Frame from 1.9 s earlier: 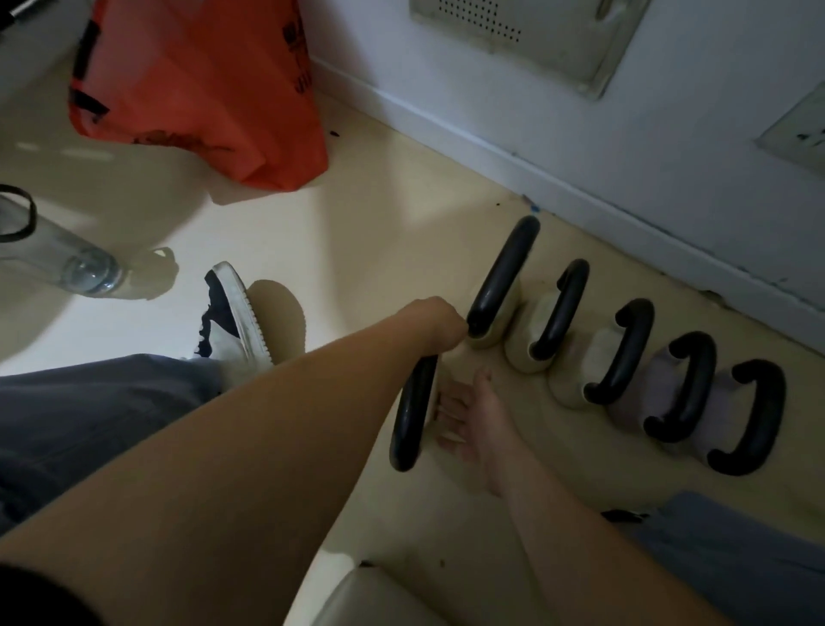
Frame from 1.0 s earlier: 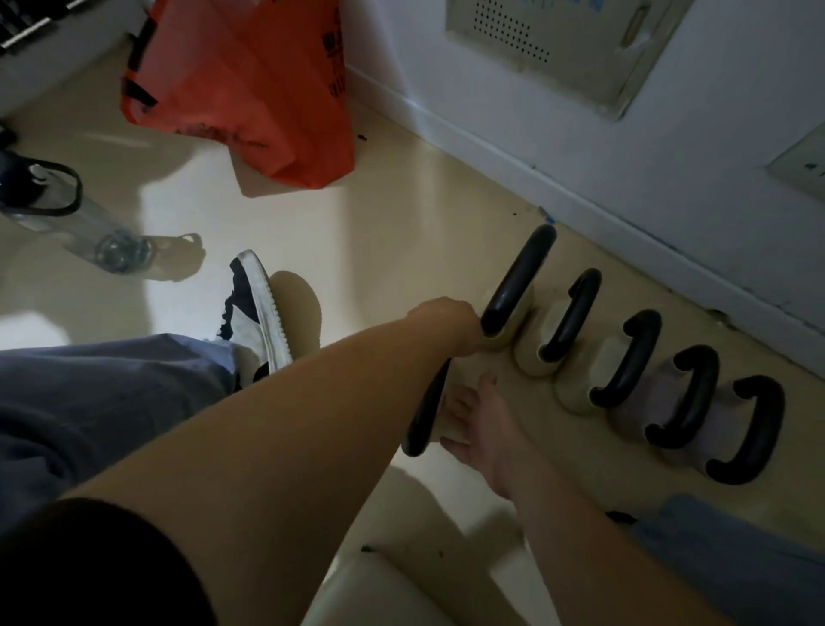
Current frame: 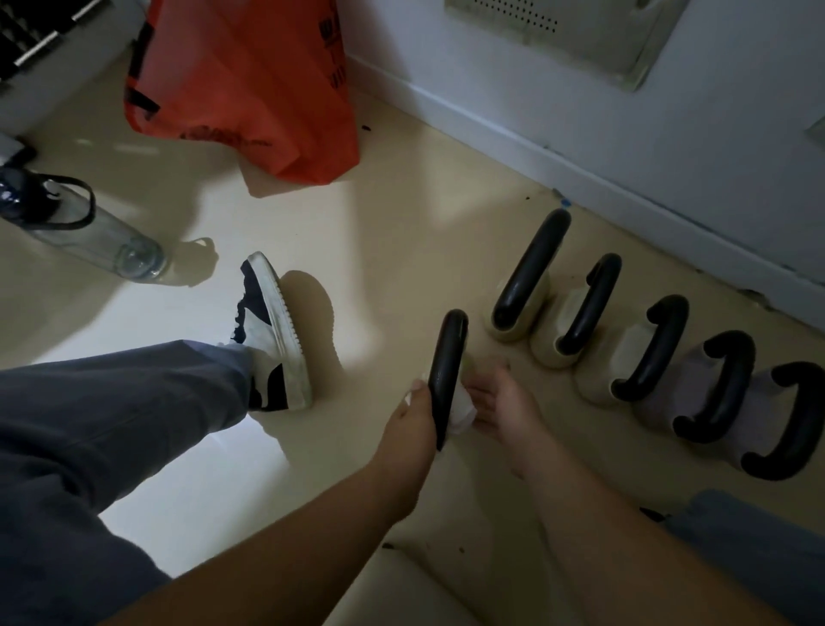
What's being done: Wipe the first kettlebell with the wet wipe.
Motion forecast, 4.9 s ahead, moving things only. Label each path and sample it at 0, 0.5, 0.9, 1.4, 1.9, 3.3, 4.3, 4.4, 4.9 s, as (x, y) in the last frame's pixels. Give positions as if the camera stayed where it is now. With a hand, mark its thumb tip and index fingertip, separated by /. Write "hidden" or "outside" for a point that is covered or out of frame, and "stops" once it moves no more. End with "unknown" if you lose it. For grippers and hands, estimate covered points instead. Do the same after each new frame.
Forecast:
white wet wipe: (456, 409) (474, 354) (412, 309) (430, 362) (447, 412) (462, 306) hidden hidden hidden
pale green kettlebell with black handle: (449, 377) (440, 389) (442, 382) (431, 411) (448, 363) hidden (448, 373) stops
left hand: (419, 380)/(445, 395) (448, 331)/(467, 348) (413, 306)/(434, 326) (484, 330)/(469, 335) (447, 479)/(461, 435) (469, 324)/(450, 300) (469, 468)/(466, 457) (465, 465)/(466, 468) (415, 379)/(408, 405)
right hand: (500, 363)/(464, 385) (500, 361)/(462, 379) (498, 357)/(458, 377) (498, 362)/(465, 381) (494, 361)/(458, 389) (505, 335)/(469, 347) (483, 363)/(450, 389) (495, 366)/(460, 386) (475, 358)/(454, 374)

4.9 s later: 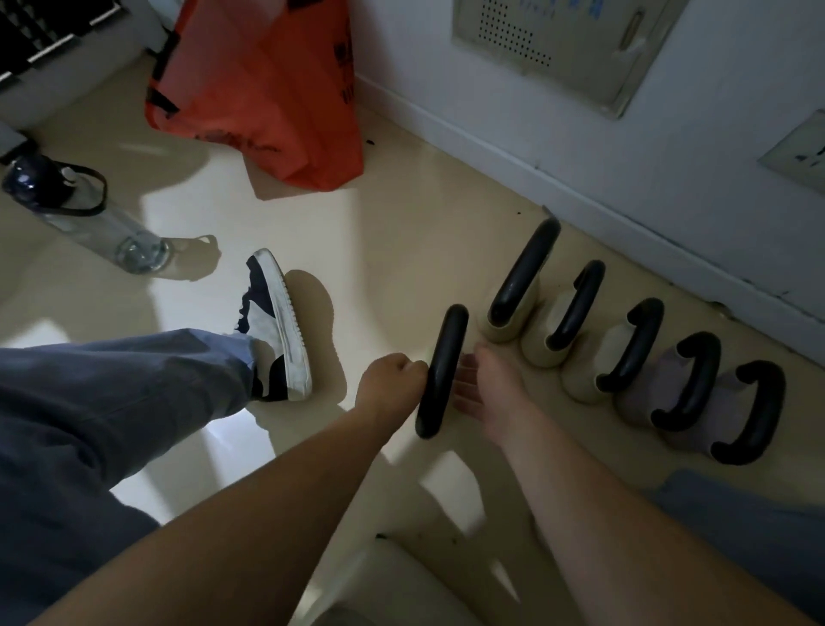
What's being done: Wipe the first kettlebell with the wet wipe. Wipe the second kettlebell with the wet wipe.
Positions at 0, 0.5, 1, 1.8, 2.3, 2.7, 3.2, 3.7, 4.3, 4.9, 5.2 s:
white wet wipe: hidden (450, 391) (448, 334) (473, 287) (487, 262) (469, 291) (428, 374) (499, 350) (505, 349) (496, 366) (491, 375)
pale green kettlebell with black handle: (443, 372) (441, 375) (435, 333) (454, 236) stops
cream kettlebell with black handle: (521, 280) (521, 280) (521, 280) (521, 280) (520, 283) (511, 299) (484, 397) hidden hidden (487, 397) (487, 428)
left hand: (420, 362)/(413, 387) (437, 333)/(450, 370) (428, 295)/(444, 305) (460, 172)/(452, 204) (496, 261)/(487, 270) (477, 281)/(480, 305) (416, 338)/(425, 350) (505, 397)/(516, 344) (508, 398)/(509, 341) (502, 385)/(506, 339) (503, 369)/(495, 321)
right hand: (476, 345)/(455, 361) (452, 340)/(437, 356) (459, 306)/(452, 304) (494, 205)/(485, 211) (530, 237)/(515, 259) (514, 260)/(508, 288) (468, 356)/(471, 393) (515, 388)/(492, 401) (505, 405)/(498, 408) (502, 408)/(497, 413) (499, 385)/(499, 394)

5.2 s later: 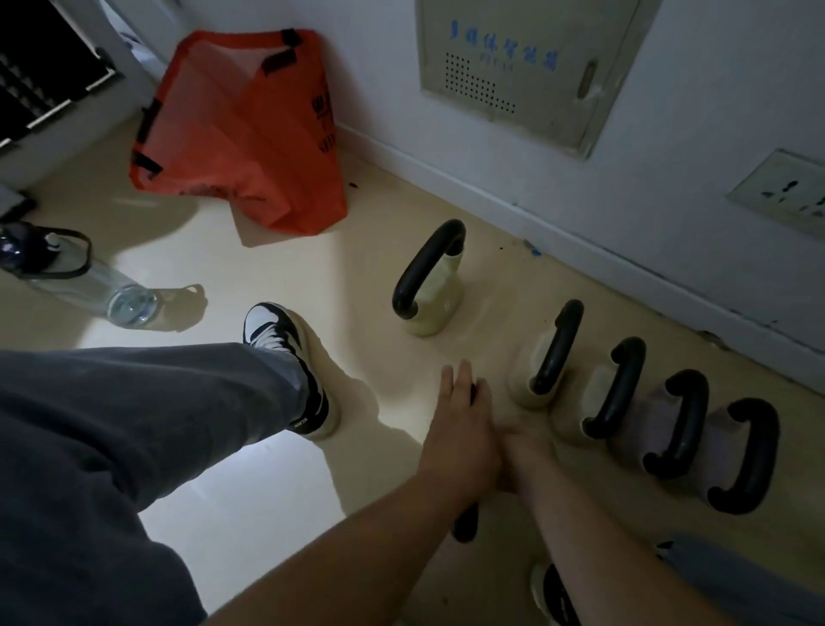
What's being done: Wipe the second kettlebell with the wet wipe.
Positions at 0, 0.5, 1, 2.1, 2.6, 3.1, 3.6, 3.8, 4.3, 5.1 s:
white wet wipe: (469, 429) (462, 445) (447, 407) hidden (471, 398) hidden hidden hidden (470, 470) hidden
cream kettlebell with black handle: (469, 484) (458, 481) (458, 481) hidden hidden (464, 501) (462, 476) (459, 472) (461, 446) (460, 470)
left hand: (481, 422)/(472, 370) (465, 406)/(458, 423) (436, 374)/(433, 380) (498, 426)/(479, 372) (487, 414)/(478, 396) (482, 409)/(471, 390) (486, 391)/(479, 393) (470, 375)/(462, 380) (430, 409)/(450, 431) (462, 367)/(466, 379)
right hand: (481, 435)/(480, 446) (466, 397)/(482, 412) (456, 365)/(455, 375) (502, 408)/(473, 424) (502, 402)/(466, 427) (503, 403)/(465, 426) (503, 409)/(480, 418) (499, 407)/(473, 423) (491, 402)/(462, 423) (495, 406)/(466, 422)

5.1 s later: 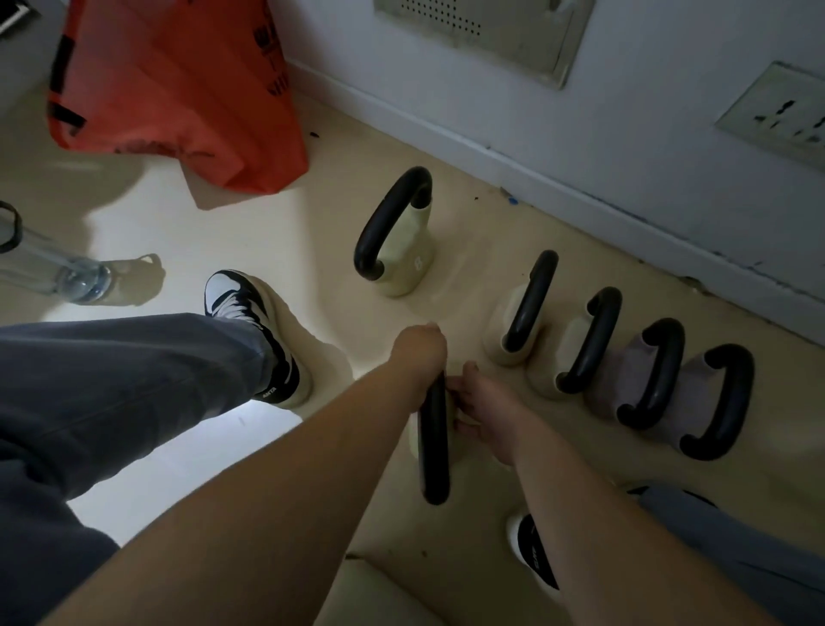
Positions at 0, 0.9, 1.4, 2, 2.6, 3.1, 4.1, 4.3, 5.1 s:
white wet wipe: hidden hidden hidden (360, 368) hidden hidden (442, 383) (460, 440) (415, 427)
cream kettlebell with black handle: (433, 432) (433, 435) (433, 437) (430, 420) (435, 420) (436, 421) (432, 419) (434, 411) (435, 398)
left hand: (429, 329)/(436, 341) (455, 360)/(441, 362) (449, 359)/(437, 376) (377, 335)/(364, 361) (394, 361)/(398, 373) (410, 359)/(429, 368) (397, 362)/(434, 370) (416, 429)/(451, 431) (411, 393)/(420, 407)
right hand: (467, 367)/(439, 384) (475, 358)/(435, 381) (474, 362)/(435, 382) (450, 368)/(434, 392) (459, 378)/(426, 409) (462, 372)/(429, 398) (455, 373)/(431, 400) (459, 357)/(428, 407) (419, 367)/(442, 374)

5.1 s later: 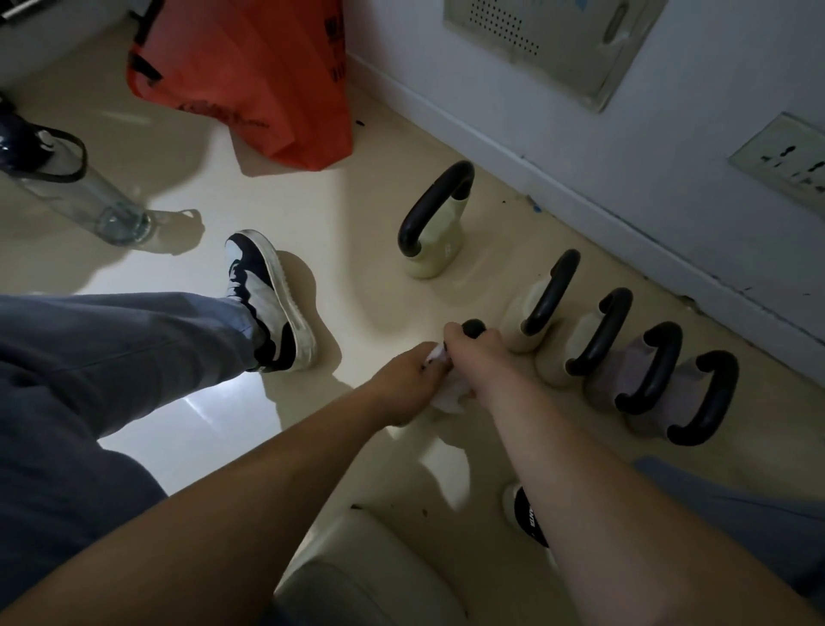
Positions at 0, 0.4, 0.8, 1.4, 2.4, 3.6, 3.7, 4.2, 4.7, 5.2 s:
white wet wipe: (446, 381) (359, 369) (399, 378) (403, 384) (439, 405) (544, 366) (501, 364) (420, 370) (456, 361) (438, 416)
cream kettlebell with black handle: (462, 361) (435, 377) (443, 369) (441, 374) (444, 357) (443, 376) stops
left hand: (447, 349)/(450, 365) (336, 356)/(346, 370) (400, 367)/(427, 395) (400, 370)/(426, 377) (425, 453)/(431, 435) (410, 348)/(407, 354) (413, 379)/(411, 380) (413, 412)/(420, 422) (396, 418)/(420, 402) (400, 421)/(415, 411)
right hand: (453, 331)/(468, 343) (438, 328)/(442, 353) (444, 324)/(442, 352) (446, 314)/(447, 351) (434, 313)/(440, 345) (549, 373)/(542, 365) (502, 373)/(497, 359) (460, 344)/(439, 350) (467, 336)/(442, 340) (433, 444)/(431, 431)

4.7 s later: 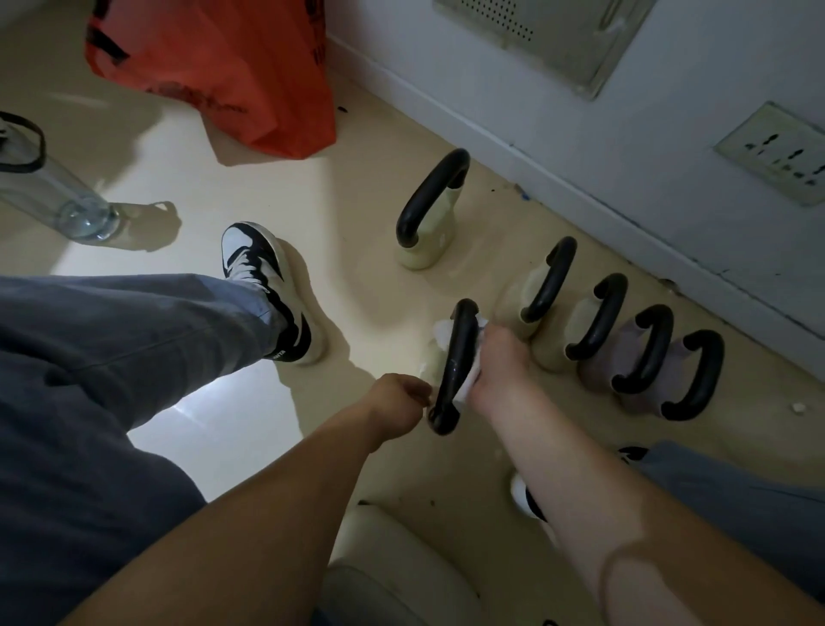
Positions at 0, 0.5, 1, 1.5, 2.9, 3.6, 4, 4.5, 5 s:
white wet wipe: (467, 351) (450, 407) (445, 404) (410, 393) (446, 323) (482, 325) (498, 342) (497, 336) (496, 331)
left hand: (406, 411)/(428, 394) (410, 414)/(423, 403) (401, 412)/(411, 400) (426, 300)/(435, 335) (463, 297)/(446, 310) (469, 283)/(470, 291) (494, 295)/(486, 288) (493, 322)/(489, 317) (493, 348)/(492, 298)
right hand: (476, 326)/(452, 331) (449, 435)/(443, 422) (462, 383)/(452, 372) (412, 328)/(402, 344) (489, 283)/(487, 272) (504, 293)/(526, 321) (498, 301)/(495, 334) (494, 347)/(465, 370) (492, 357)/(466, 363)

